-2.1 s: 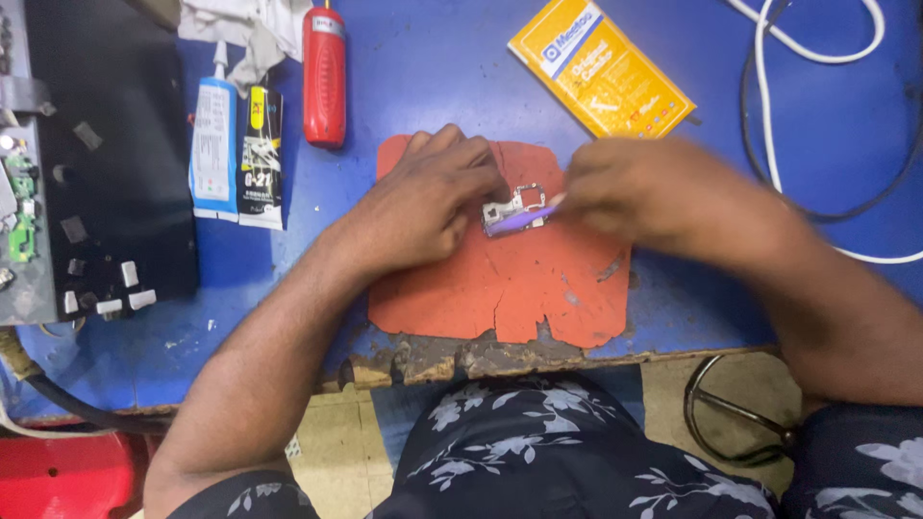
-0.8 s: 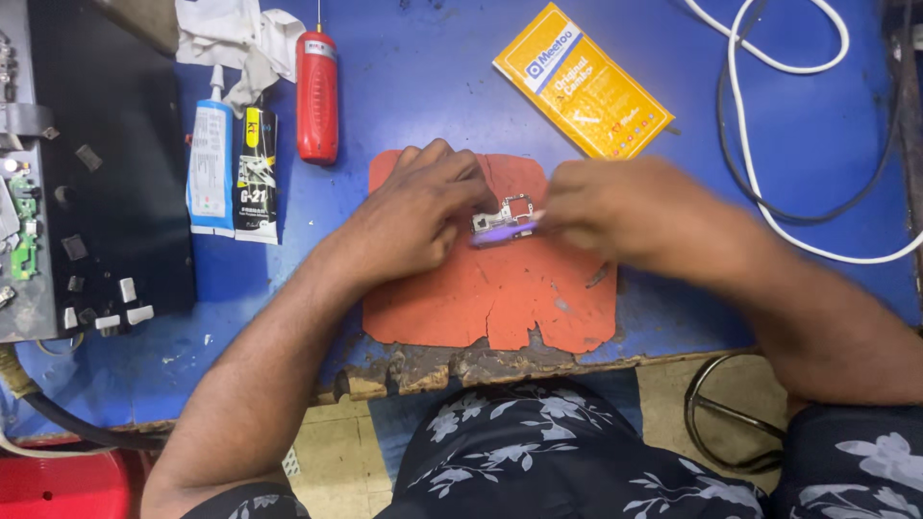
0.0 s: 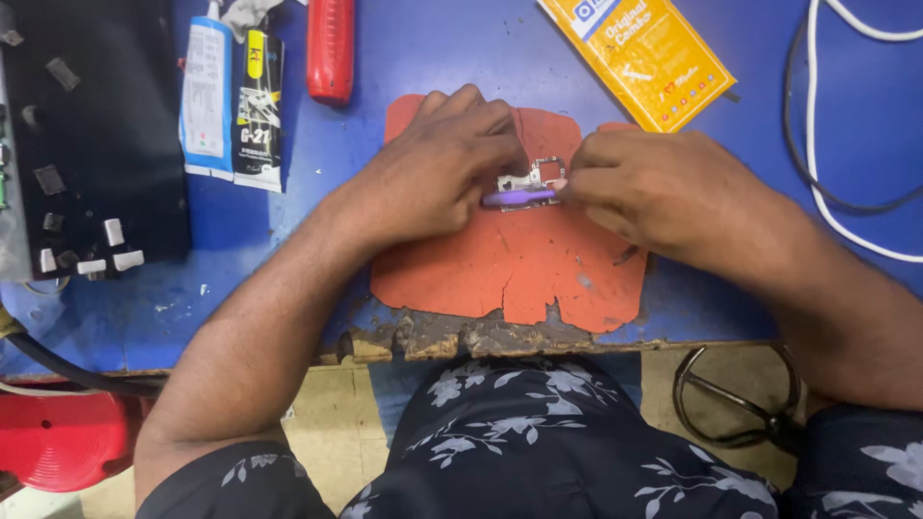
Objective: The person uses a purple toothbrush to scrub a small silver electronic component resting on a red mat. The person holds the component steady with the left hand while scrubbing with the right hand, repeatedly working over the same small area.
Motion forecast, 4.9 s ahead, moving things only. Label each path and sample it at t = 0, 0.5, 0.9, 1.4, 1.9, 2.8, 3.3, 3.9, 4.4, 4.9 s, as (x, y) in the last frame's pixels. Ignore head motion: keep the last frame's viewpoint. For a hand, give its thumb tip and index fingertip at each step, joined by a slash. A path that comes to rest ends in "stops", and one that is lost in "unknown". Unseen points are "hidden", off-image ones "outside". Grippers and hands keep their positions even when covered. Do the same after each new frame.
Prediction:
purple toothbrush: (547, 195) (568, 182) (552, 193) (559, 186) (581, 179) (588, 176) (563, 186) (570, 185) (560, 191) (569, 189)
right hand: (609, 208)/(603, 196) (608, 197)/(586, 170) (611, 208)/(584, 188) (611, 202)/(581, 185) (619, 197)/(590, 177) (621, 191)/(591, 169) (612, 204)/(581, 187) (624, 205)/(597, 190) (604, 199)/(589, 179) (609, 205)/(593, 193)

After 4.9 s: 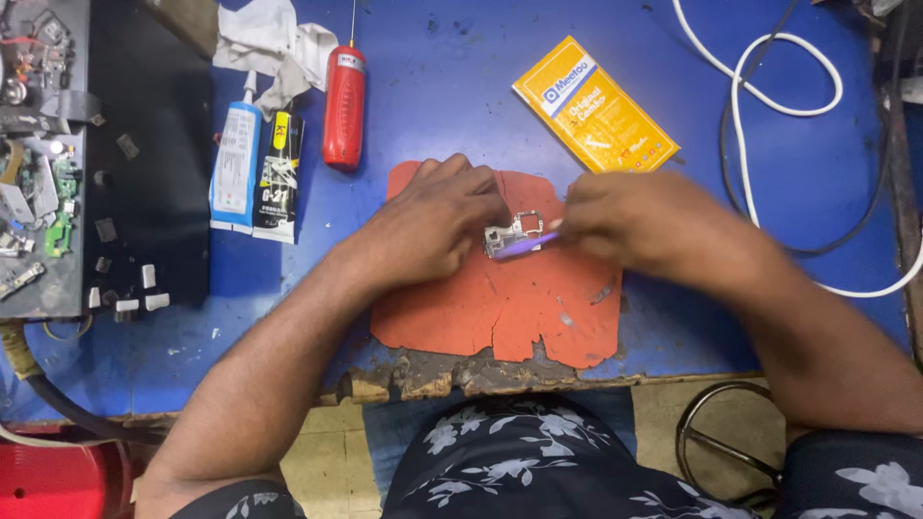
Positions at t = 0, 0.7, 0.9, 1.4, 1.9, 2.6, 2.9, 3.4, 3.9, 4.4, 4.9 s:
purple toothbrush: (545, 238) (527, 239) (535, 230) (550, 227) (528, 240) (555, 225) (552, 225) (524, 238) (524, 223) (533, 225) (533, 228)
left hand: (467, 236)/(500, 229) (470, 234)/(499, 227) (468, 236)/(499, 227) (470, 236)/(501, 226) (468, 236)/(501, 225) (466, 239)/(503, 227) (466, 236)/(503, 227) (475, 232)/(511, 213) stops
right hand: (580, 251)/(566, 241) (585, 248)/(545, 233) (583, 248)/(550, 234) (586, 242)/(556, 227) (580, 248)/(550, 239) (578, 240)/(549, 224) (582, 243)/(548, 225) (567, 245)/(541, 232) (565, 240)/(539, 225) (572, 236)/(552, 228) (576, 242)/(547, 230)

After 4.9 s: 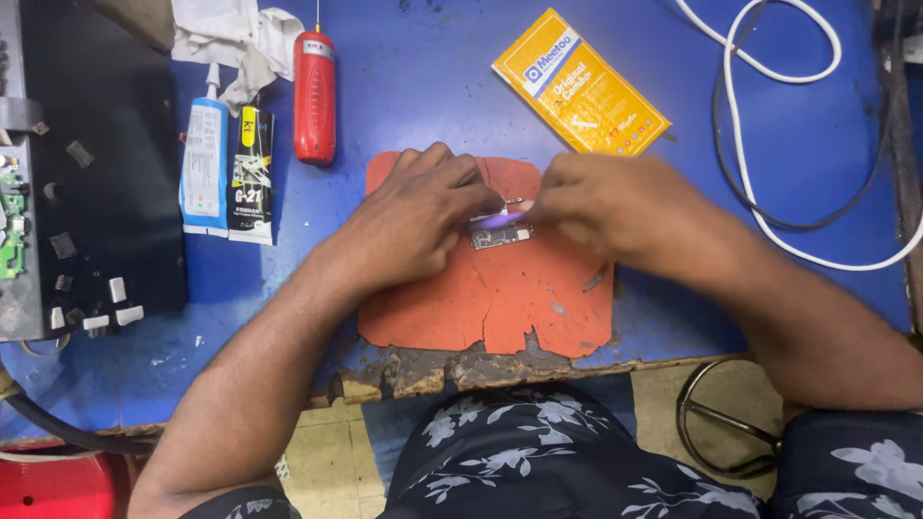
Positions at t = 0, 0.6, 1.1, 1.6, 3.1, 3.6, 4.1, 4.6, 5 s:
purple toothbrush: (519, 216) (518, 214) (508, 219) (524, 206) (507, 223) (521, 212) (533, 215) (520, 230) (538, 218)
right hand: (565, 229)/(534, 218) (561, 231)/(529, 217) (556, 227)/(526, 215) (567, 229)/(535, 208) (568, 233)/(525, 215) (569, 226)/(532, 215) (574, 224)/(544, 213) (579, 244)/(535, 228) (574, 231)/(544, 219)

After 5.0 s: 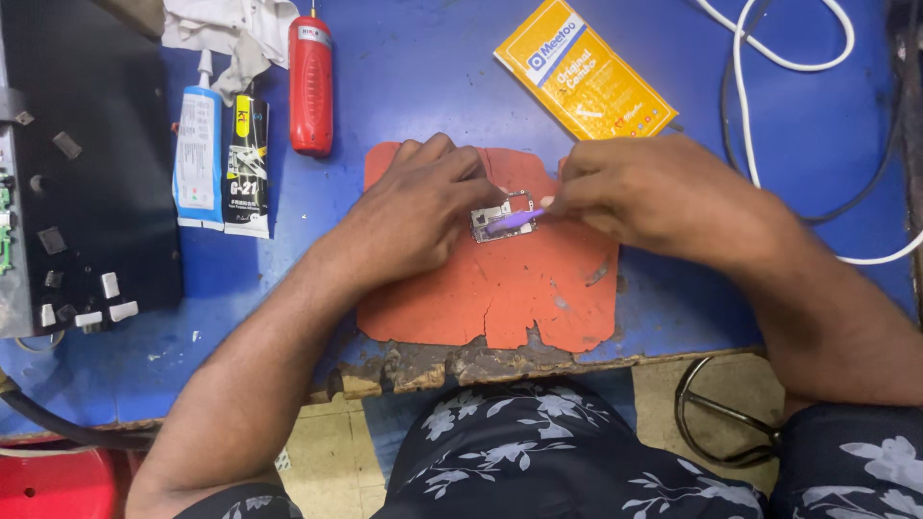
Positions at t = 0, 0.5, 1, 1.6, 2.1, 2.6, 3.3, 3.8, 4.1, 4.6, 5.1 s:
purple toothbrush: (541, 212) (520, 226) (525, 215) (534, 211) (536, 216) (517, 224) (519, 226) (538, 208) (545, 206) (523, 220) (533, 215)
right hand: (577, 225)/(547, 213) (588, 256)/(534, 226) (575, 227)/(542, 215) (579, 227)/(547, 208) (579, 230)/(541, 221) (585, 243)/(540, 220) (583, 240)/(539, 221) (580, 218)/(546, 206) (569, 216)/(539, 204) (576, 229)/(539, 215) (574, 228)/(545, 219)

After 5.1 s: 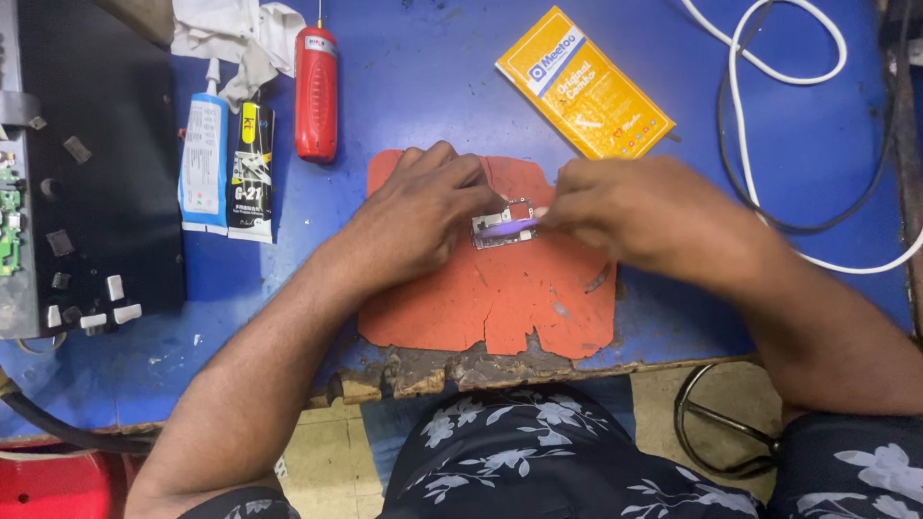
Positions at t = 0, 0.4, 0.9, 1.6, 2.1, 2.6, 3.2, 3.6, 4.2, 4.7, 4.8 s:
purple toothbrush: (534, 222) (518, 234) (547, 223) (522, 236) (543, 219) (524, 225) (518, 226) (545, 220) (539, 224) (519, 235) (529, 234)
right hand: (575, 235)/(546, 226) (576, 243)/(534, 226) (578, 234)/(548, 221) (587, 266)/(533, 230) (571, 229)/(542, 217) (580, 239)/(543, 229) (573, 233)/(536, 221) (575, 232)/(544, 220) (581, 239)/(549, 227) (563, 243)/(532, 230) (576, 245)/(545, 235)

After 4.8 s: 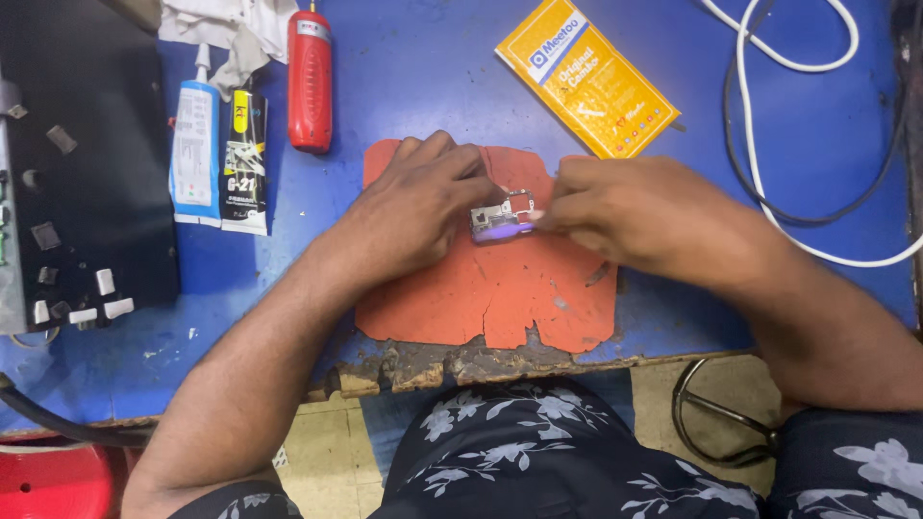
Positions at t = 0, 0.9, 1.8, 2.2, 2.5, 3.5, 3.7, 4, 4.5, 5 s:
purple toothbrush: (529, 226) (509, 212) (467, 207) (471, 204) (484, 215) (479, 208) (474, 201) (475, 210) (462, 201) (446, 187)
small silver circuit board: (502, 218) (485, 242) (524, 225) (526, 221) (527, 225) (521, 223) stops
left hand: (451, 210)/(495, 200) (496, 198)/(525, 183) (455, 207)/(455, 198) (472, 208)/(469, 199) (479, 209)/(480, 202) (472, 207)/(471, 203) (471, 200)/(476, 195) (466, 211)/(468, 204) (466, 206)/(464, 199) (458, 200)/(454, 198)
right hand: (577, 238)/(546, 227) (523, 218)/(535, 194) (556, 260)/(534, 192) (555, 265)/(509, 197) (557, 262)/(517, 198) (570, 224)/(524, 194) (566, 228)/(527, 195) (565, 224)/(528, 198) (559, 235)/(526, 203) (558, 233)/(518, 196)

